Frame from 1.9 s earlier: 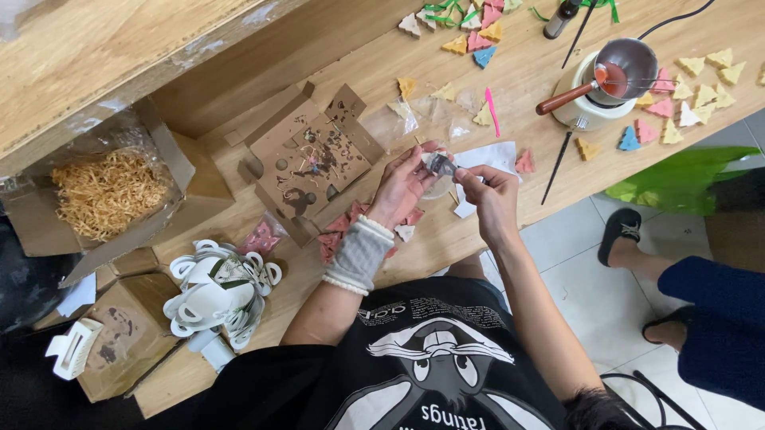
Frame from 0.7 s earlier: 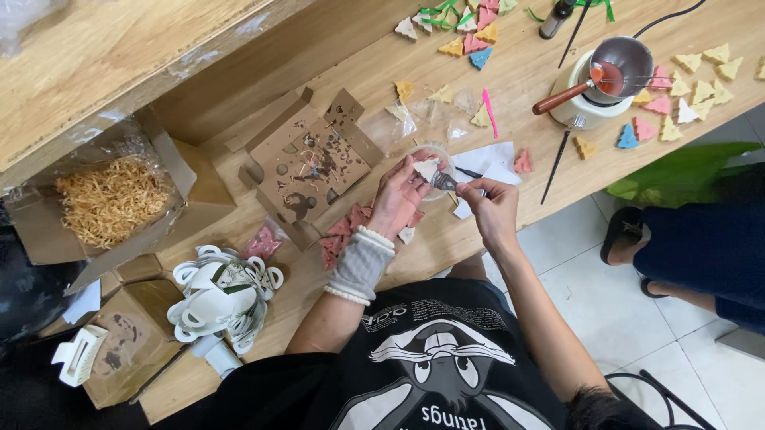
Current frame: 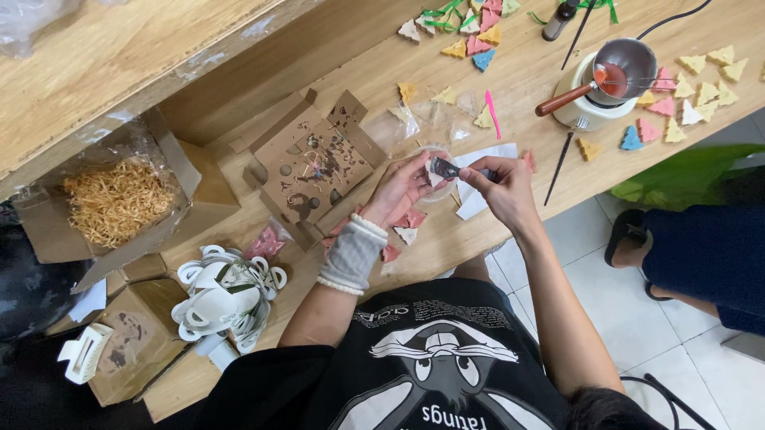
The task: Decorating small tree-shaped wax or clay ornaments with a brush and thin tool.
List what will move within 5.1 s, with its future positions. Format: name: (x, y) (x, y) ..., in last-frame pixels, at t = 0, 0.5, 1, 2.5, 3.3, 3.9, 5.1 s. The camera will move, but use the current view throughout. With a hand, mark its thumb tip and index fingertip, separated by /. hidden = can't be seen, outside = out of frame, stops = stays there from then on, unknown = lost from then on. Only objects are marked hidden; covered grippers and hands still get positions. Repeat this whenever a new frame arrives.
small metal fork: (459, 173) (466, 175) (466, 177) (473, 180) (470, 191) (451, 188) (458, 185)
right hand: (460, 172)/(463, 177) (468, 174)/(472, 181) (468, 175)/(472, 181) (474, 181)/(476, 187) (473, 189)/(481, 190) (454, 189)/(461, 189) (459, 184)/(467, 186)

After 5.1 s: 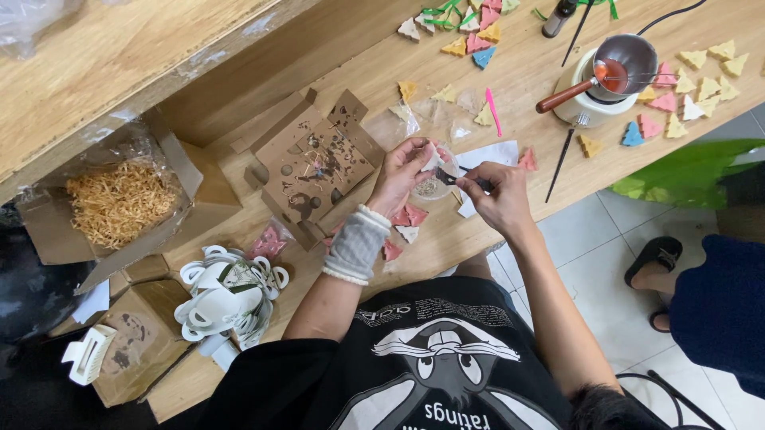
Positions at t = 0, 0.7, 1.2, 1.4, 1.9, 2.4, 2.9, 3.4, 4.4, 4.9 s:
small metal fork: (457, 182) (453, 180) (450, 181) (459, 177) (448, 180) (446, 190) (461, 178) (472, 186) (471, 175) (473, 167)
right hand: (458, 181)/(466, 182) (455, 180)/(462, 181) (452, 181)/(459, 182) (462, 177)/(467, 178) (450, 180)/(456, 180) (444, 185)/(448, 185) (463, 178)/(468, 179) (478, 184)/(476, 193) (474, 177)/(475, 183) (480, 162)/(481, 173)

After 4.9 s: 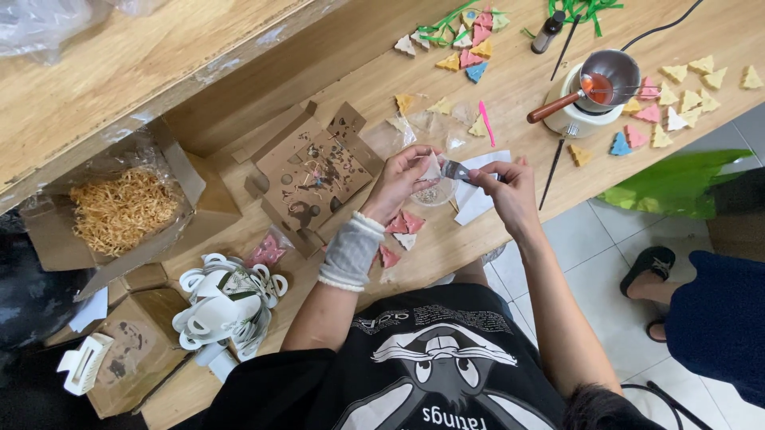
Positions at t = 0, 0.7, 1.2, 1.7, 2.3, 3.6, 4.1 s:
small metal fork: (467, 176) (459, 176) (456, 173) (467, 163) (450, 170) (453, 170) (461, 167)
left hand: (426, 159)/(437, 154) (438, 167)/(442, 147) (439, 167)/(443, 146) (435, 171)/(428, 140) (437, 174)/(434, 152) (439, 177)/(433, 150) (435, 188)/(446, 141)
right hand: (474, 171)/(475, 181) (467, 175)/(460, 183) (464, 174)/(455, 186) (476, 165)/(468, 178) (460, 168)/(453, 178) (460, 170)/(456, 180) (462, 163)/(460, 172)

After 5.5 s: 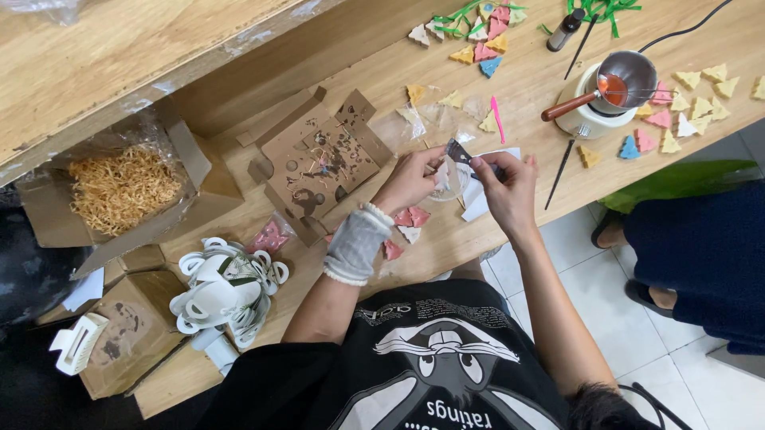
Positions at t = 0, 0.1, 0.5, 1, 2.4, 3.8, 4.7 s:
white tree-shaped ornament: (441, 176) (437, 174) (438, 173) (436, 172) (435, 170) (436, 161) (436, 156)
small metal fork: (470, 160) (474, 162) (480, 169) (488, 186) (483, 191) stops
thin black paintbrush: (558, 174) (558, 174) (558, 174) (558, 174) (570, 186) (497, 179) (494, 183)
left hand: (442, 173)/(452, 148) (438, 174)/(451, 149) (430, 180)/(447, 136) (429, 179)/(442, 148) (417, 159)/(431, 144) (401, 142)/(427, 130) (394, 138)/(426, 126)
right hand: (475, 159)/(478, 167) (477, 162)/(483, 168) (481, 165)/(485, 174) (495, 186)/(489, 194) (563, 194)/(570, 195) (495, 171)/(492, 176) (486, 180)/(485, 178)

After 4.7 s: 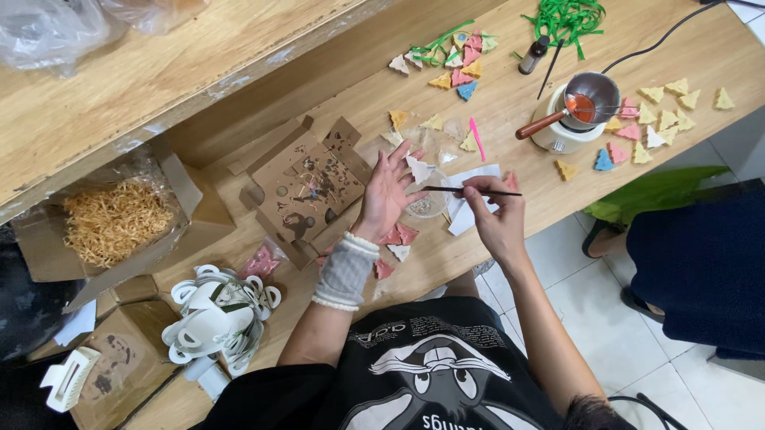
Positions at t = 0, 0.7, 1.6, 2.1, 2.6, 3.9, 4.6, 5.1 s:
white tree-shaped ornament: (418, 168) (427, 175) (461, 199) (461, 199) (444, 187) (474, 185) (467, 175) (469, 170)
thin black paintbrush: (472, 191) (455, 200) (461, 174) (463, 170) (468, 165) (497, 171) (492, 160) (494, 158)
left hand: (377, 153)/(408, 141) (386, 156)/(418, 147) (412, 177)/(460, 183) (413, 179)/(461, 181) (404, 174)/(426, 158) (381, 184)/(386, 176) (387, 158)/(383, 158) (422, 189)/(426, 184)
right hand: (466, 188)/(465, 187) (449, 196)/(447, 192) (460, 178)/(454, 176) (461, 172)/(454, 170) (438, 209)/(456, 169) (468, 197)/(485, 170) (463, 184)/(477, 157) (465, 180)/(481, 154)

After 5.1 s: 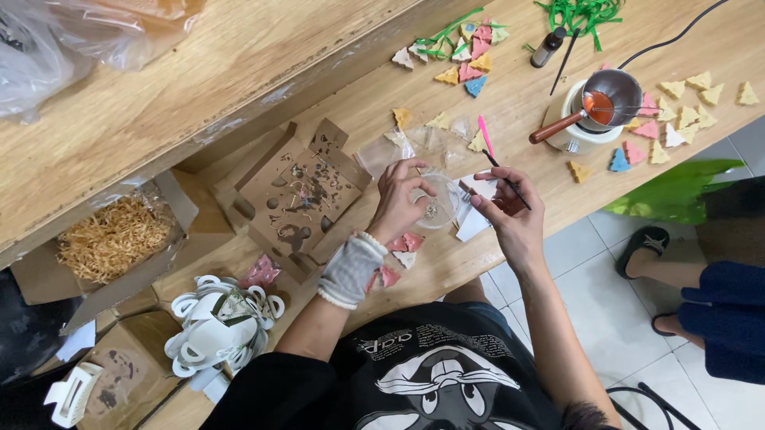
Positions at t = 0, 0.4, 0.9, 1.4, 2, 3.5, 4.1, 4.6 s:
white tree-shaped ornament: (479, 189) (479, 188) (485, 190) (485, 192) (490, 192) (489, 203) (463, 200) (426, 201)
thin black paintbrush: (507, 180) (506, 179) (512, 181) (510, 184) (517, 185) (517, 196) (495, 191) (495, 210)
left hand: (428, 201)/(432, 197) (426, 206)/(429, 199) (397, 168)/(401, 159) (407, 174)/(405, 168) (410, 154)/(410, 149) (434, 199)/(443, 182) (420, 184)/(447, 187) (408, 191)/(425, 191)
right hand: (474, 199)/(491, 171) (475, 200)/(492, 171) (480, 201)/(497, 174) (478, 203)/(495, 176) (484, 203)/(501, 176) (483, 213)/(501, 184) (457, 217)/(479, 185) (511, 199)/(490, 187)

